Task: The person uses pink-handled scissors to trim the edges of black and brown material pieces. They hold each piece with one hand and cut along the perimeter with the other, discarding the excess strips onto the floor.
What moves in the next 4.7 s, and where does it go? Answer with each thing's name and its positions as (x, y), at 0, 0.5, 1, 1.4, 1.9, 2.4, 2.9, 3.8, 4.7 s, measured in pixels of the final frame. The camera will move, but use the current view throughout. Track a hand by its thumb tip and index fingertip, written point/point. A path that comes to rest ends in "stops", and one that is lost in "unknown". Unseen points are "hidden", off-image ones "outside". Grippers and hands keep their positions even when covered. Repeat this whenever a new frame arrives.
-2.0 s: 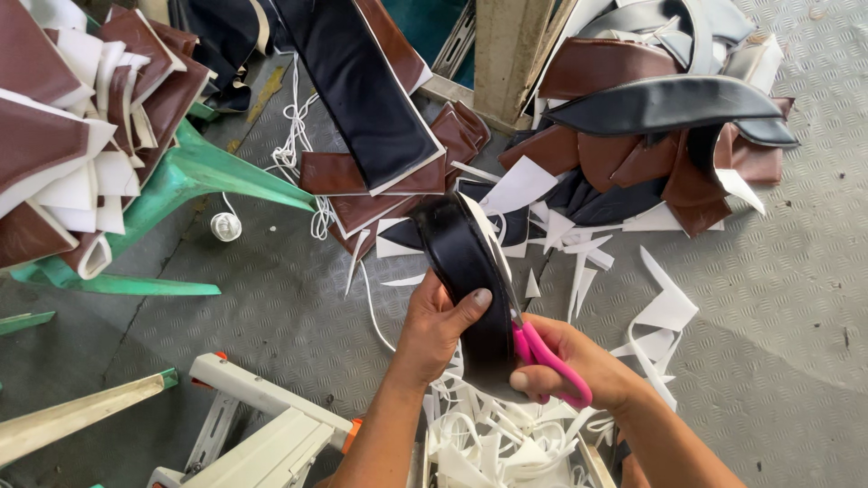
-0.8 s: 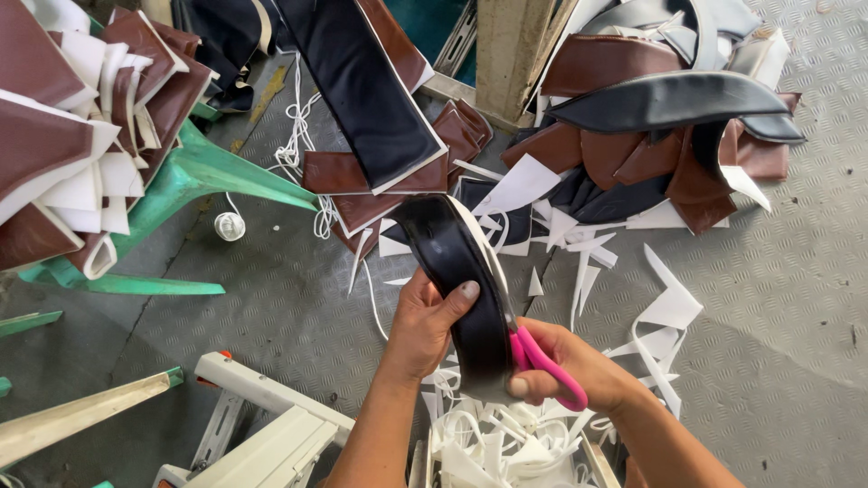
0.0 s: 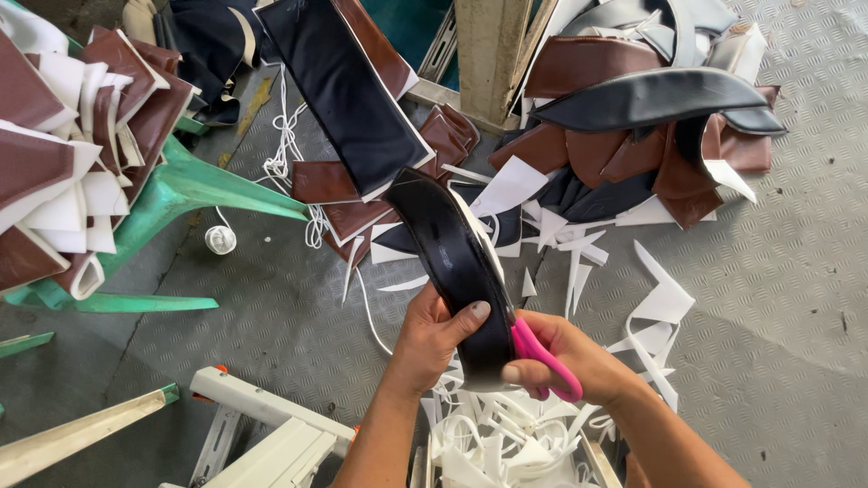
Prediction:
narrow curved black leather strip: (456, 260) (434, 246) (436, 252) (449, 243) (447, 265) (453, 265) (459, 267) (473, 291) (474, 300)
left hand: (484, 307)/(484, 276) (465, 290)/(458, 256) (468, 292)/(464, 263) (487, 304)/(487, 269) (457, 285)/(425, 231) (467, 289)/(434, 235) (477, 298)/(452, 242) (486, 305)/(474, 255) (487, 319)/(486, 271)

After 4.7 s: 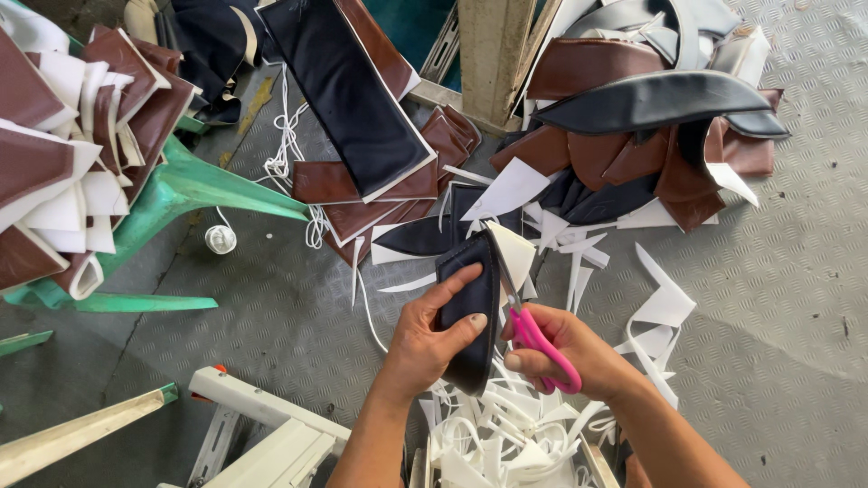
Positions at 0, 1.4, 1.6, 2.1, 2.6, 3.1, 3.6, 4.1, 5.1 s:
pink-handled scissors: (519, 317) (860, 281) outside (785, 346) hidden hidden hidden (647, 325) (574, 301)
narrow curved black leather strip: (469, 301) (586, 288) (612, 216) (630, 136) (649, 51) stops
leaf-shaped black leather piece: (418, 237) (418, 237) (418, 237) (418, 237) (418, 237) (418, 237) (418, 237) (373, 200) (465, 281)
left hand: (482, 320)/(481, 272) (568, 369)/(573, 338) (648, 229)/(658, 192) (413, 247)/(412, 248) (378, 281)/(354, 289) (382, 242)/(360, 247) (376, 258)/(368, 264) (369, 226)/(351, 211) (421, 304)/(472, 291)
right hand: (506, 358)/(504, 344) (769, 279)/(794, 262) (836, 313)/(863, 291) (771, 358)/(770, 329) (590, 359)/(600, 341) (597, 352)/(612, 333) (591, 340)/(611, 322) (595, 334)/(617, 304) (539, 345)/(540, 307)

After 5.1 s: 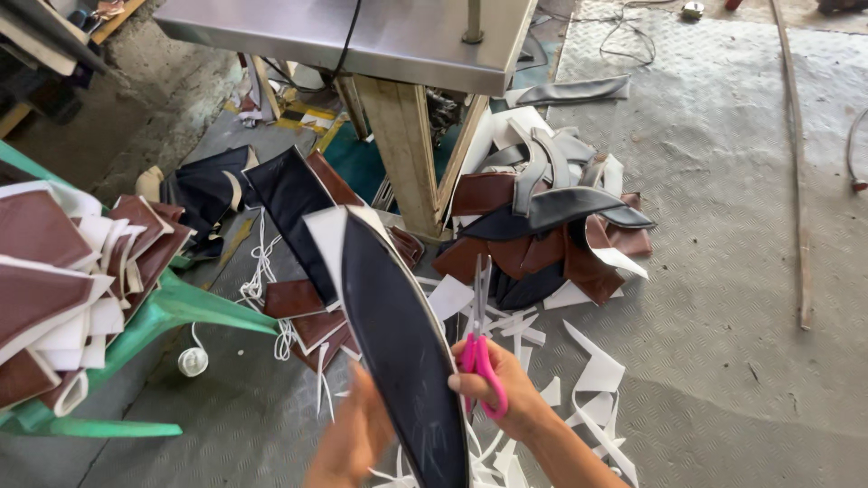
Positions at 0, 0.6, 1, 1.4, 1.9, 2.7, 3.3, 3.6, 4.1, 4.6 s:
pink-handled scissors: (476, 342) (435, 414) (424, 428) (429, 427) (427, 423) stops
leaf-shaped black leather piece: (397, 346) (342, 354) (300, 355) (293, 347) (295, 352) (321, 351) (331, 354) (333, 354) (338, 354) (346, 358)
left hand: (359, 365)/(403, 353) (342, 362)/(326, 343) (302, 355)/(293, 346) (302, 354)/(297, 343) (299, 355)/(295, 346) (323, 359)/(320, 348) (336, 363)/(336, 346) (336, 364)/(333, 345) (345, 366)/(339, 346) (358, 372)/(348, 345)
right hand: (454, 380)/(454, 353) (426, 439)/(423, 441) (427, 472)/(419, 462) (426, 476)/(432, 454) (424, 464)/(432, 457) (428, 462)/(431, 455) (435, 451)/(428, 453) (435, 460)/(431, 455) (436, 447)/(428, 451) (440, 457)/(441, 458)

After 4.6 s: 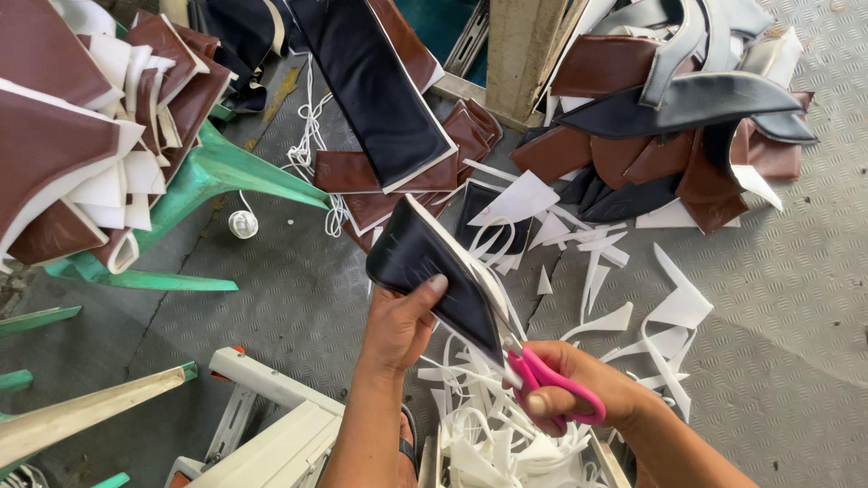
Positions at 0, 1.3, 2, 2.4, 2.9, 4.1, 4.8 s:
pink-handled scissors: (519, 354) (528, 357) (530, 347) (533, 343) (532, 346) (527, 350) (530, 338)
leaf-shaped black leather piece: (423, 260) (432, 268) (437, 266) (444, 270) (430, 264) (445, 289) (452, 274)
left hand: (439, 282)/(430, 248) (446, 281)/(442, 249) (468, 297)/(467, 271) (475, 302)/(472, 275) (449, 285)/(446, 256) (437, 268)/(434, 248) (468, 289)/(466, 270)
right hand: (533, 402)/(522, 393) (542, 410)/(510, 385) (543, 394)/(504, 372) (531, 386)/(508, 371) (539, 395)/(490, 359) (513, 404)/(494, 376) (522, 388)/(502, 359)

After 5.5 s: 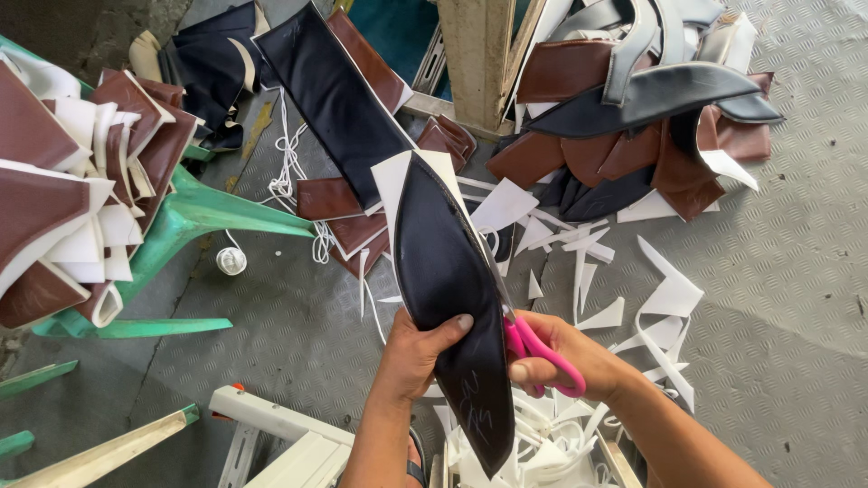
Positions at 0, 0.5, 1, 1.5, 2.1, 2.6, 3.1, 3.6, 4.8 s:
pink-handled scissors: (514, 325) (518, 313) (529, 303) (538, 295) (553, 287) (560, 286) (574, 281) (602, 252) (534, 293)
leaf-shaped black leather piece: (450, 296) (461, 305) (473, 321) (477, 328) (484, 339) (486, 340) (489, 346) (507, 364) (412, 276)
left hand: (467, 319)/(467, 293) (473, 337)/(477, 314) (479, 354)/(483, 328) (478, 361)/(480, 337) (478, 375)/(485, 346) (477, 376)/(487, 349) (474, 386)/(483, 352) (476, 408)/(468, 390) (418, 277)/(412, 259)
right hand: (512, 372)/(497, 350) (517, 355)/(506, 344) (524, 345)/(511, 331) (536, 336)/(528, 323) (557, 336)/(544, 318) (551, 327)/(551, 314) (563, 321)/(553, 304) (557, 289)/(573, 257) (515, 324)/(509, 309)

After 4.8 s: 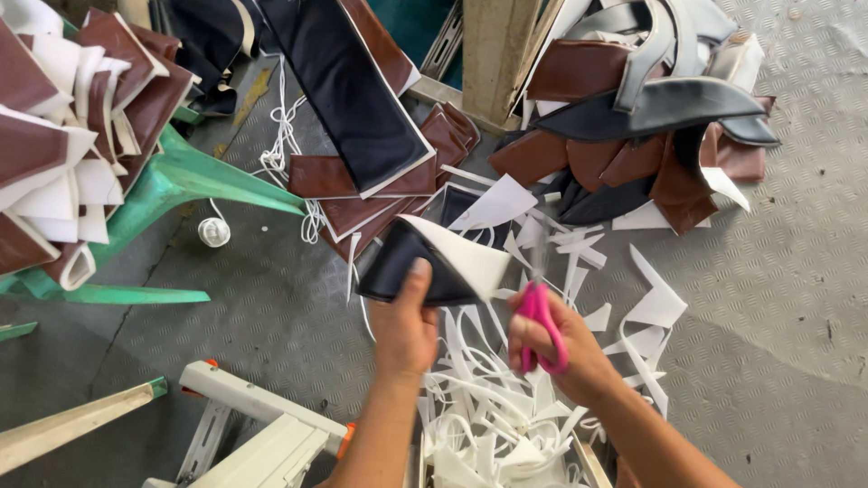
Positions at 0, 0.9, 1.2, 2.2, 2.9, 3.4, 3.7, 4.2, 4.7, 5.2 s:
pink-handled scissors: (537, 291) (496, 352) (497, 352) (501, 347) (506, 343) (508, 335) (504, 340) (507, 340) (515, 333) (515, 331)
leaf-shaped black leather piece: (414, 264) (389, 259) (390, 260) (407, 265) (423, 270) (432, 270) (433, 273) (417, 258) (435, 265) (439, 268)
left hand: (421, 266)/(414, 247) (416, 275)/(405, 255) (419, 276)/(410, 255) (439, 288)/(429, 258) (464, 308)/(462, 273) (472, 313)/(472, 279) (429, 284)/(434, 262) (449, 289)/(439, 263) (464, 300)/(455, 270) (466, 300)/(459, 274)
right hand: (517, 321)/(509, 305) (500, 402)/(485, 373) (509, 400)/(485, 378) (500, 392)/(490, 377) (513, 385)/(492, 366) (508, 375)/(506, 364) (503, 385)/(500, 373) (510, 384)/(502, 371) (521, 373)/(518, 363) (521, 375)/(506, 359)

